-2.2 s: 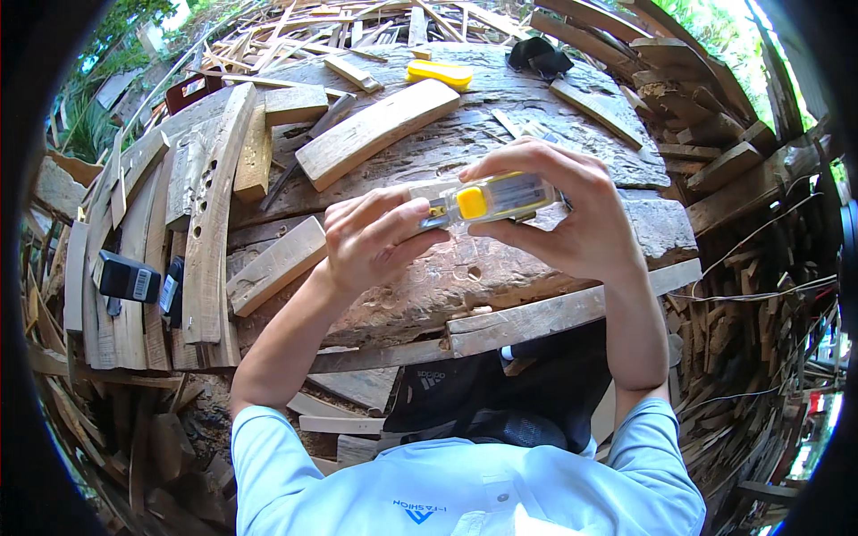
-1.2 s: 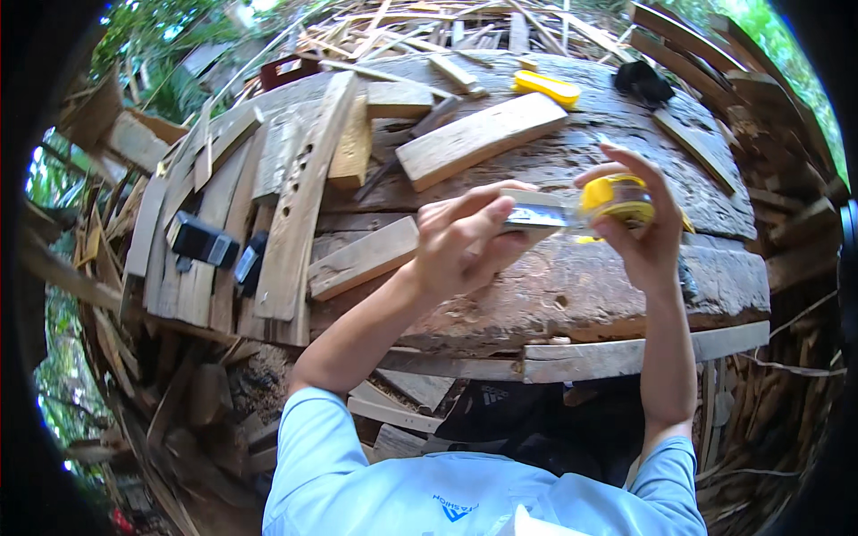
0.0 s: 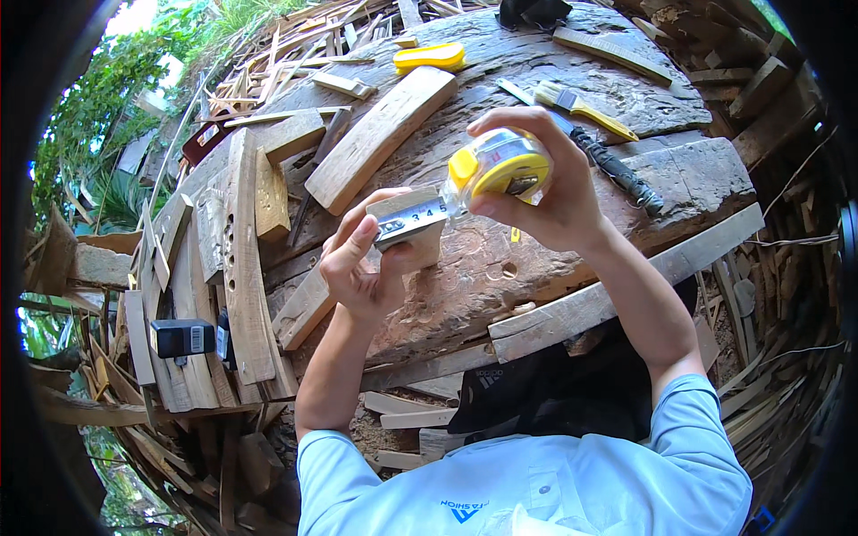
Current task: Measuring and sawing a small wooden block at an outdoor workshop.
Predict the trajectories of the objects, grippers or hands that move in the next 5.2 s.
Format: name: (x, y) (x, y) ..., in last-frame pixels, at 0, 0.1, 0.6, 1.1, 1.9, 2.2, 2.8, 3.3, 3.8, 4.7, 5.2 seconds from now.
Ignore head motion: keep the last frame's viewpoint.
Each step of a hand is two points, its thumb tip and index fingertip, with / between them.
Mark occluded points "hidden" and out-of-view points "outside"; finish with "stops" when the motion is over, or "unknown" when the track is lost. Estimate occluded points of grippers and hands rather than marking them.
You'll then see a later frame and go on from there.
small wooden block: (413, 233) (413, 233) (394, 227) (404, 237) (393, 235) (387, 222) (351, 195) (361, 203) (389, 217) (345, 204) (332, 207)
yellow and clear tape measure: (501, 167) (500, 170) (512, 133) (491, 164) (458, 205) (459, 188) (491, 149) (490, 144) (480, 200) (463, 187) (475, 186)
left hand: (406, 249)/(367, 222) (406, 250)/(366, 223) (401, 238)/(342, 199) (406, 253)/(367, 207) (364, 196)/(347, 154) (355, 182)/(337, 151) (286, 183)/(299, 160) (338, 190)/(290, 167) (435, 246)/(397, 223) (276, 195)/(251, 179) (255, 191)/(245, 185)
right hand: (467, 213)/(477, 123) (467, 213)/(475, 124) (492, 154)/(499, 95) (473, 187)/(476, 126) (437, 236)/(428, 184) (437, 209)/(435, 169) (473, 141)/(472, 128) (474, 154)/(473, 117) (460, 247)/(444, 173) (443, 218)/(432, 172) (447, 219)/(444, 174)

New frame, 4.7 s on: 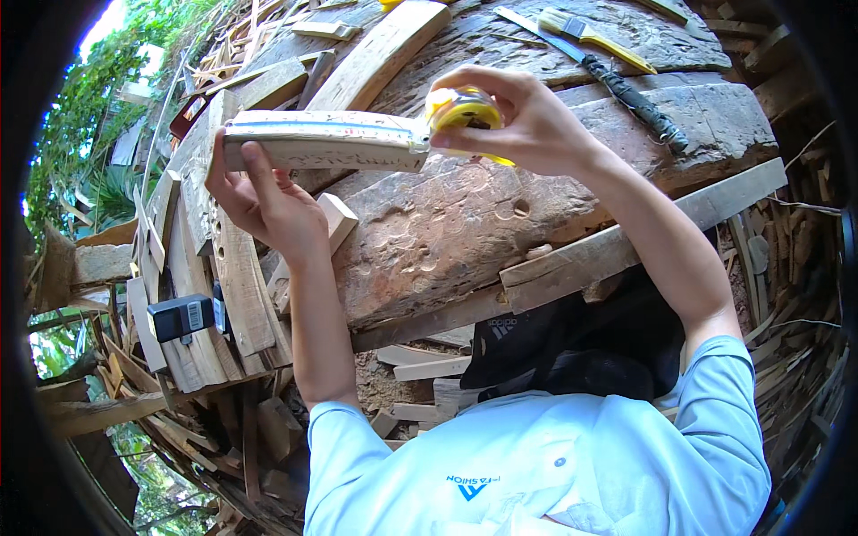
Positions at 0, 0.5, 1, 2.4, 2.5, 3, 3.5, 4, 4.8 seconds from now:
small wooden block: (328, 147) (316, 153) (336, 148) (405, 163) (409, 152) (413, 177) (459, 203) (468, 192) (468, 182)
yellow and clear tape measure: (464, 118) (477, 116) (478, 117) (506, 110) stops
hand saw with black wrapped handle: (598, 68) (598, 68) (598, 68) (627, 75) (611, 61) (629, 155) (551, 188) (538, 201) (623, 198)
left hand: (248, 149)/(221, 137) (228, 150)/(219, 145) (245, 143)/(235, 138) (360, 128)/(347, 88) (357, 126)/(342, 87) (399, 222)/(354, 177) (481, 234)/(430, 178) (501, 215)/(441, 174) (501, 205)/(438, 169)
right hand: (442, 153)/(427, 104) (446, 153)/(440, 104) (441, 154)/(443, 104) (628, 92)/(638, 77) (637, 99)/(646, 85) (669, 211)/(663, 186) (603, 232)/(612, 222) (595, 245)/(598, 227) (666, 274)/(674, 264)

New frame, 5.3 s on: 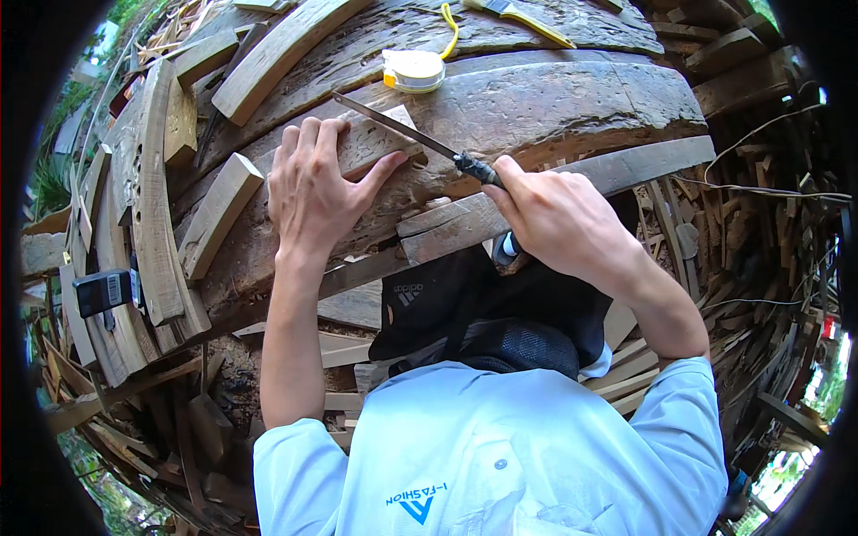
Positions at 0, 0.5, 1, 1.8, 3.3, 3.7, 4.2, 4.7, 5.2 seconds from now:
hand saw with black wrapped handle: (436, 146) (399, 132) (415, 150) (440, 174) (456, 188) (418, 156) (436, 189) (402, 143) (469, 206)
left hand: (402, 158)/(342, 129) (399, 161)/(340, 130) (392, 162)/(335, 127) (397, 169)/(351, 120) (386, 151)/(349, 105) (386, 155)/(348, 108) (370, 156)/(338, 111) (382, 153)/(348, 103) (386, 153)/(352, 107)
right hand: (497, 194)/(510, 182) (466, 177)/(478, 169) (487, 219)/(493, 195) (492, 243)/(506, 237) (474, 248)/(496, 245) (461, 232)/(473, 223) (458, 242)/(480, 235) (433, 199)/(455, 196) (490, 264)/(510, 261)

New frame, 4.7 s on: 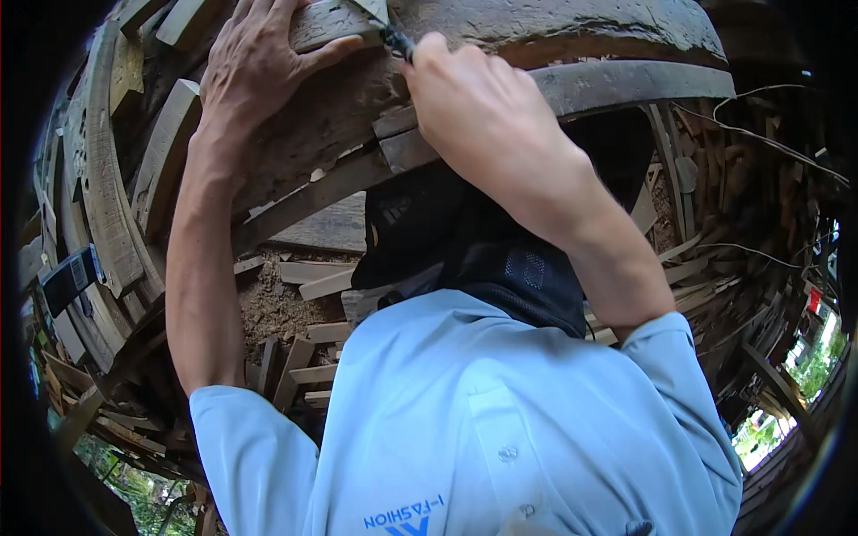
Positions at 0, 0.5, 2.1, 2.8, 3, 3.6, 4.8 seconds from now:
small wooden block: (326, 23) (341, 22) (362, 15) (404, 37) (399, 25) (371, 15) (386, 11)
hand saw with black wrapped handle: (378, 24) (463, 100) (472, 69) (554, 55) (548, 54) (519, 61) (420, 31)
left hand: (353, 48)/outside (357, 48)/(315, 2) (381, 25)/(329, 56) (436, 74)/(383, 13) (436, 60)/(370, 20) (390, 18)/outside (390, 25)/(348, 17)
right hand: (419, 89)/(447, 86) (491, 170)/(515, 168) (545, 187)/(567, 183) (574, 153)/(574, 156) (574, 156)/(573, 159) (548, 156)/(553, 161) (468, 114)/(484, 111)

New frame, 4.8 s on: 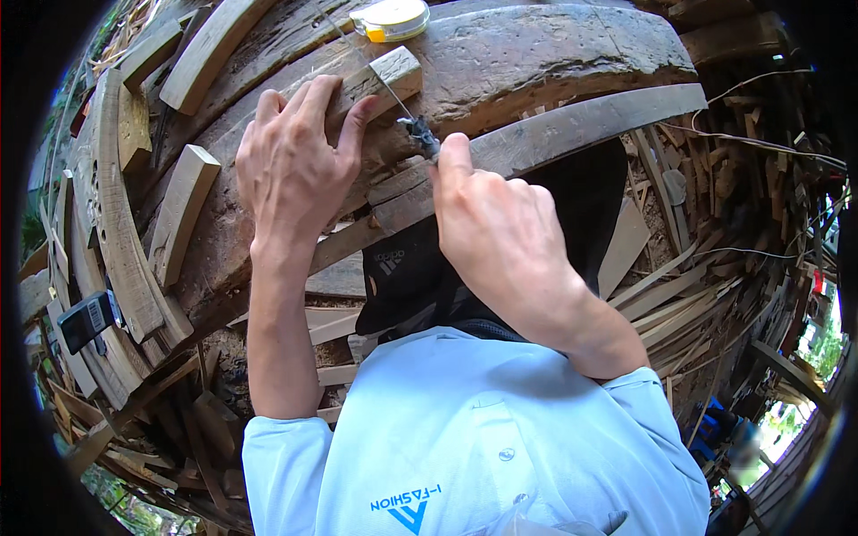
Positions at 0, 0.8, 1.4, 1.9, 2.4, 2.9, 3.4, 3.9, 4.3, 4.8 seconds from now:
small wooden block: (369, 86) (378, 83) (395, 91) (370, 88) (359, 89) (351, 87) (353, 95) (352, 76) (360, 89) (379, 108)
hand saw with black wrapped handle: (399, 105) (422, 121) (421, 103) (599, 111) (494, 105) (474, 114) (482, 128) (504, 131) (480, 134) (453, 122)
left hand: (373, 101)/(336, 92) (375, 103)/(337, 85) (384, 111)/(344, 95) (371, 103)/(345, 80) (359, 110)/(332, 79) (363, 97)/(325, 74) (365, 112)/(326, 88) (379, 110)/(332, 58) (390, 109)/(344, 69) (407, 115)/(355, 97)
right hand: (448, 179)/(463, 173) (451, 184)/(471, 182) (451, 179)/(470, 172) (608, 202)/(612, 207) (540, 194)/(548, 193) (520, 197)/(533, 194) (528, 212)/(538, 212) (544, 216)/(550, 216) (527, 215)/(536, 215) (496, 212)/(506, 210)

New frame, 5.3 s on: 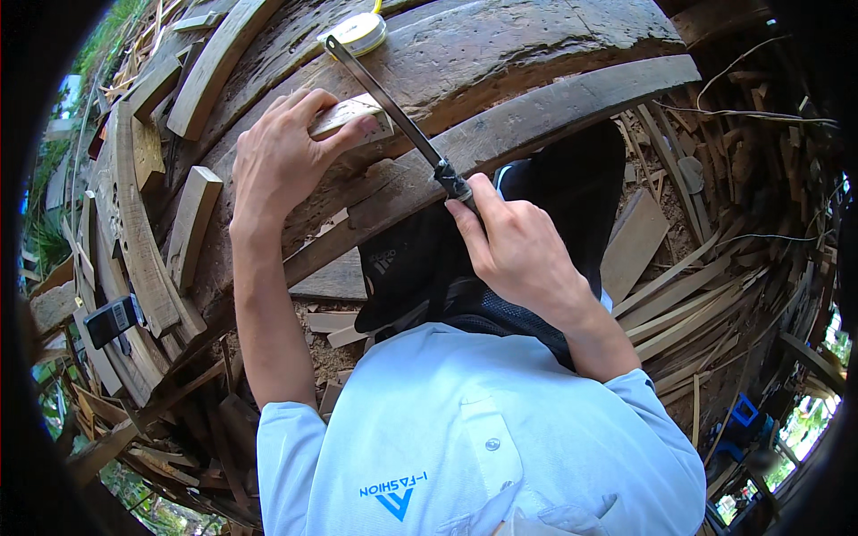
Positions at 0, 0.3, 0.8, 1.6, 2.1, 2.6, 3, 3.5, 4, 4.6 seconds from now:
small wooden block: (346, 117) (346, 116) (345, 114) (330, 104) (328, 106) (336, 101) (338, 102) (343, 117) (347, 108) (340, 102)
hand saw with black wrapped handle: (409, 129) (407, 125) (406, 124) (394, 130) (387, 130) (408, 137) (414, 136) (407, 144) (398, 129) (384, 107)
left hand: (374, 124)/(327, 109) (375, 122)/(325, 112) (375, 121)/(325, 112) (366, 126)/(313, 109) (349, 114)/(310, 103) (356, 111)/(315, 99) (364, 114)/(317, 95) (375, 138)/(319, 102) (380, 139)/(321, 97) (368, 121)/(324, 85)
right hand: (456, 210)/(473, 210) (455, 207)/(473, 209) (452, 207)/(468, 207) (434, 198)/(455, 196) (424, 193)/(446, 193) (437, 198)/(461, 202) (445, 205)/(470, 208) (453, 212)/(475, 210) (432, 191)/(459, 192) (410, 154)/(438, 159)

